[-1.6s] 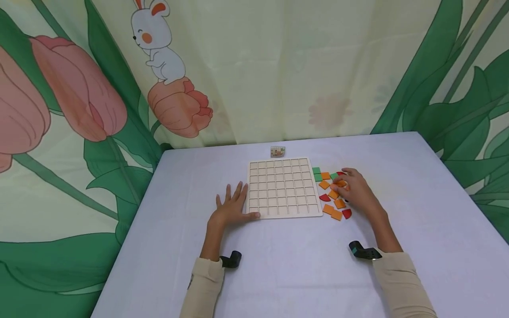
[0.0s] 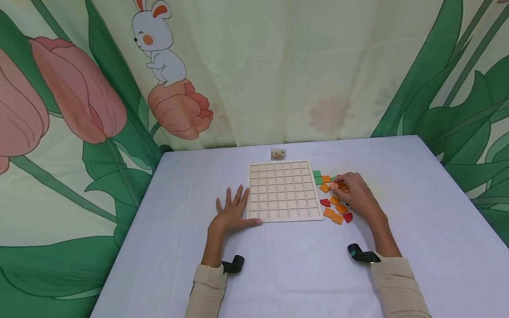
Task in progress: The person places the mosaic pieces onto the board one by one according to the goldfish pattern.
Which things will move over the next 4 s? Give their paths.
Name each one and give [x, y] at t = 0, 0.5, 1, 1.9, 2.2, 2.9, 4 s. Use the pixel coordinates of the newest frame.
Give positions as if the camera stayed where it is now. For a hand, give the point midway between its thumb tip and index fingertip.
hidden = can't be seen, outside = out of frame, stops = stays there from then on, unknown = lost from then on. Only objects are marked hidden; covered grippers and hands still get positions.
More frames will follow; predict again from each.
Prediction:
peach round mosaic piece: [334, 185] [310, 187] [281, 187] [258, 182] [256, 181] stops
right hand: [336, 186] [313, 187] [282, 186] [260, 182] stops

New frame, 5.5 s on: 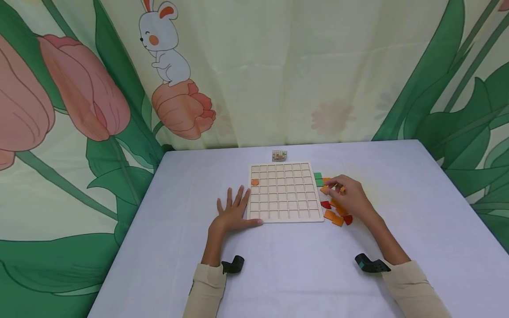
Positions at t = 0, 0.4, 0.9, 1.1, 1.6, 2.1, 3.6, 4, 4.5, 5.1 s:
peach round mosaic piece: [352, 194] [352, 194] [352, 194] [352, 194] [353, 194] [345, 190] [270, 194] [259, 196] [255, 197] [255, 198]
right hand: [329, 188] [350, 196] [356, 196] [356, 195] [356, 195] [348, 190] [272, 195] [262, 196] [257, 197] [257, 197]

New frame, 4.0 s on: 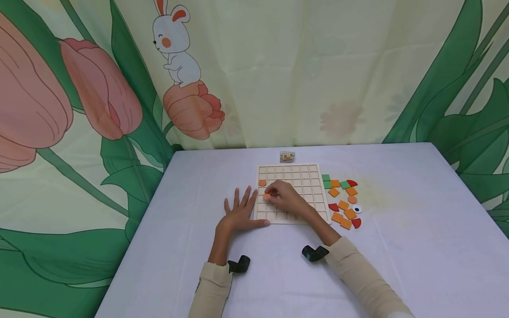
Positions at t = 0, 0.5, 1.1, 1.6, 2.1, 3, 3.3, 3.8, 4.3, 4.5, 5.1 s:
right hand: [269, 197] [264, 197] [264, 197] [264, 198] [268, 197] [308, 191] [327, 193] [348, 196] [354, 198] stops

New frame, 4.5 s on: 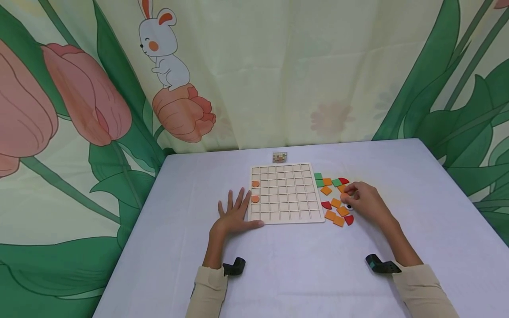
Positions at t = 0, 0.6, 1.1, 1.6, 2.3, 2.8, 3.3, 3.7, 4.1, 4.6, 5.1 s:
peach round mosaic piece: [344, 197] [344, 196] [337, 192] [310, 196] [279, 205] [268, 206] stops
right hand: [347, 196] [349, 197] [341, 194] [312, 196] [281, 205] [270, 206] [267, 207] [267, 207] [267, 207] [269, 206] [290, 196]

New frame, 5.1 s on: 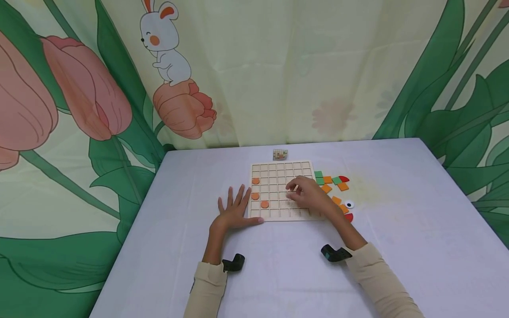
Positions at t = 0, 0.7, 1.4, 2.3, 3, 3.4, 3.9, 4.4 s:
red quarter-circle mosaic piece: [344, 179] [344, 179] [344, 179] [345, 176] [345, 176] [341, 173] [325, 174] [306, 175]
right hand: [290, 193] [337, 180] [347, 180] [349, 177] [351, 177] [347, 174] [330, 175] [310, 176]

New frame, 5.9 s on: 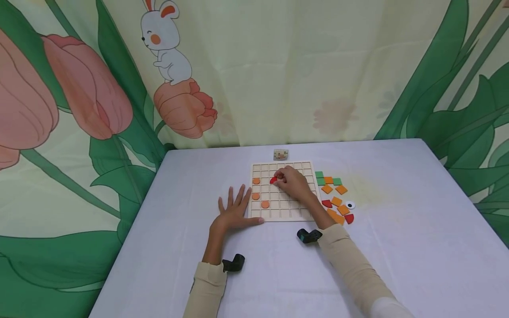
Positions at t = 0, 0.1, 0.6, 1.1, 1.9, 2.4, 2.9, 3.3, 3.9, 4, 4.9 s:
right hand: [277, 180] [277, 180] [277, 180] [277, 181] [280, 180] [293, 177] [320, 176] [331, 180] [332, 181] [332, 181] [325, 179]

